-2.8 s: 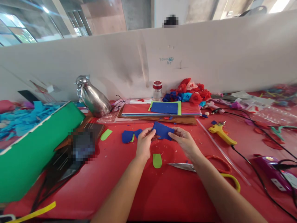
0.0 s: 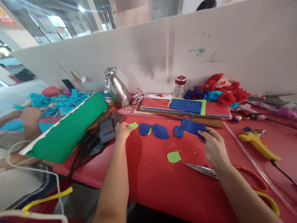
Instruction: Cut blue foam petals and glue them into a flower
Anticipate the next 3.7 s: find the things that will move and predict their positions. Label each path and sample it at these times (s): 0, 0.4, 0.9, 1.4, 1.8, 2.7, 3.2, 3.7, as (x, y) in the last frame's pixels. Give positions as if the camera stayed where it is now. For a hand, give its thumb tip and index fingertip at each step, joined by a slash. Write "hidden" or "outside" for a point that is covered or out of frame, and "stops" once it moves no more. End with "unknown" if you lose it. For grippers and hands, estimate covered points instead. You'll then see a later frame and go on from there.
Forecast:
folded blue foam strip: (193, 127) (195, 128) (192, 127) (193, 127) (189, 129) (187, 135) (184, 149) (184, 149)
green petal template: (174, 157) (174, 157) (174, 155) (180, 125) (182, 126) (184, 129) (171, 122) (177, 128)
left hand: (131, 127)/(128, 126) (128, 122)/(126, 117) (173, 156)/(174, 153) (184, 128)/(181, 129) (183, 128)/(180, 129) (184, 130)/(178, 122) (171, 124)/(169, 121) (183, 130)/(179, 129)
right hand: (198, 131)/(200, 129) (199, 130)/(201, 129) (198, 130)/(199, 129) (198, 129)/(198, 129) (196, 130)/(195, 130) (191, 131)/(191, 132) (213, 153)/(207, 144) (247, 194)/(228, 173)

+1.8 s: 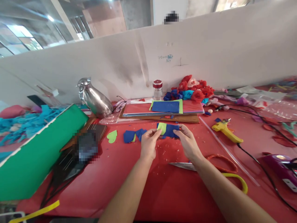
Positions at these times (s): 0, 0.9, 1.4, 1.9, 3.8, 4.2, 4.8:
folded blue foam strip: (169, 130) (168, 136) (168, 150) stops
green petal template: (161, 128) (164, 131) (152, 126) (158, 131) (150, 127) (150, 127) (153, 130)
scissors with yellow and red handles: (200, 168) (200, 168) (200, 168) (204, 171) (174, 144) stops
left hand: (163, 130)/(161, 132) (164, 132)/(158, 125) (152, 128)/(150, 125) (163, 132)/(159, 131) (155, 128)/(154, 128) (155, 127)/(153, 126) (157, 129)/(156, 129)
right hand: (174, 130)/(174, 130) (169, 132)/(170, 133) (193, 148)/(188, 141) (224, 180)/(208, 164) (175, 151)/(169, 145) (173, 149)/(170, 148) unknown

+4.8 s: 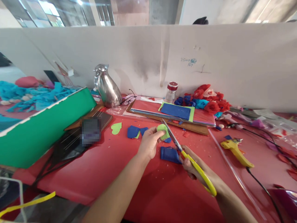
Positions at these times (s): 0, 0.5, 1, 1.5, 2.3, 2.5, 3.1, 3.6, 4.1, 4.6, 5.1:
green petal template: (162, 131) (164, 132) (163, 131) (162, 129) (157, 125) (156, 125) (156, 128) (157, 129) (158, 130) (158, 128) (157, 126)
left hand: (167, 131)/(166, 131) (168, 133)/(167, 133) (168, 131)/(164, 132) (165, 129)/(163, 130) (159, 126)/(157, 125) (159, 125)/(157, 125) (163, 130)/(161, 129) (165, 132)/(163, 130) (166, 133)/(165, 132) (165, 131)/(163, 129) (163, 130)/(161, 128)

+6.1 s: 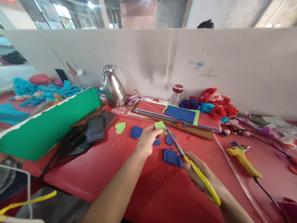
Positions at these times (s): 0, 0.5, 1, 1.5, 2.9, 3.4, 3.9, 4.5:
green petal template: (160, 127) (162, 128) (163, 131) (163, 130) hidden (121, 191) (136, 165) (152, 140)
scissors with yellow and red handles: (185, 157) (186, 157) (186, 157) (187, 156) (205, 153) (207, 156) stops
thin green trimming: hidden hidden hidden (169, 154) (169, 154) (167, 155) (153, 184) outside
right hand: (183, 161)/(178, 159) (183, 160)/(177, 158) (183, 161)/(178, 159) (185, 157)/(183, 163) (208, 159)/(207, 153) (169, 156)/(167, 154) (154, 170)/(147, 170) (175, 158)/(175, 152)

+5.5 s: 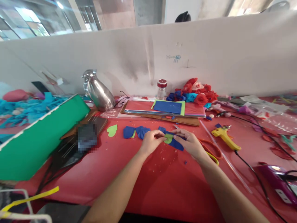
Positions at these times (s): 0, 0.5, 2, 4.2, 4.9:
folded blue foam strip: (174, 141) (173, 140) (174, 141) (164, 124) (174, 128)
green petal template: (168, 139) (166, 138) (169, 137) (158, 127) (167, 131)
scissors with yellow and red handles: (208, 151) (208, 151) (208, 151) (186, 168) (188, 159)
left hand: (165, 139)/(165, 137) (168, 139)/(162, 137) (169, 140)/(166, 134) (160, 126)/(156, 127) (170, 128)/(166, 129)
right hand: (171, 136)/(169, 134) (172, 134)/(170, 134) (171, 133)/(171, 135) (190, 190)/(180, 165) (192, 170)/(181, 160)

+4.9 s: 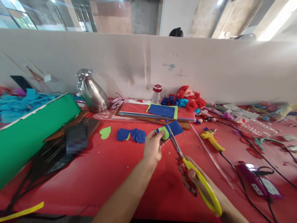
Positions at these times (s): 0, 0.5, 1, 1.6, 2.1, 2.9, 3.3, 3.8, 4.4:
folded blue foam strip: (171, 129) (172, 131) (172, 135) (173, 137) (176, 143) stops
green petal template: (164, 133) (165, 134) (166, 136) (168, 138) (165, 135) (165, 134) (165, 133) (148, 125) (148, 126)
scissors with yellow and red handles: (183, 159) (183, 159) (183, 161) (183, 161) (184, 150) (185, 132) (185, 133) (169, 142) (167, 144)
left hand: (166, 130)/(163, 131) (168, 132)/(164, 134) (168, 133)/(164, 137) (169, 137)/(167, 137) (167, 134)/(165, 135) (170, 134)/(167, 134) (168, 134)/(166, 133) (151, 125)/(148, 125) (151, 126)/(149, 125)
right hand: (187, 169)/(176, 161) (185, 166)/(179, 162) (182, 164)/(176, 164) (181, 162)/(175, 164) unknown

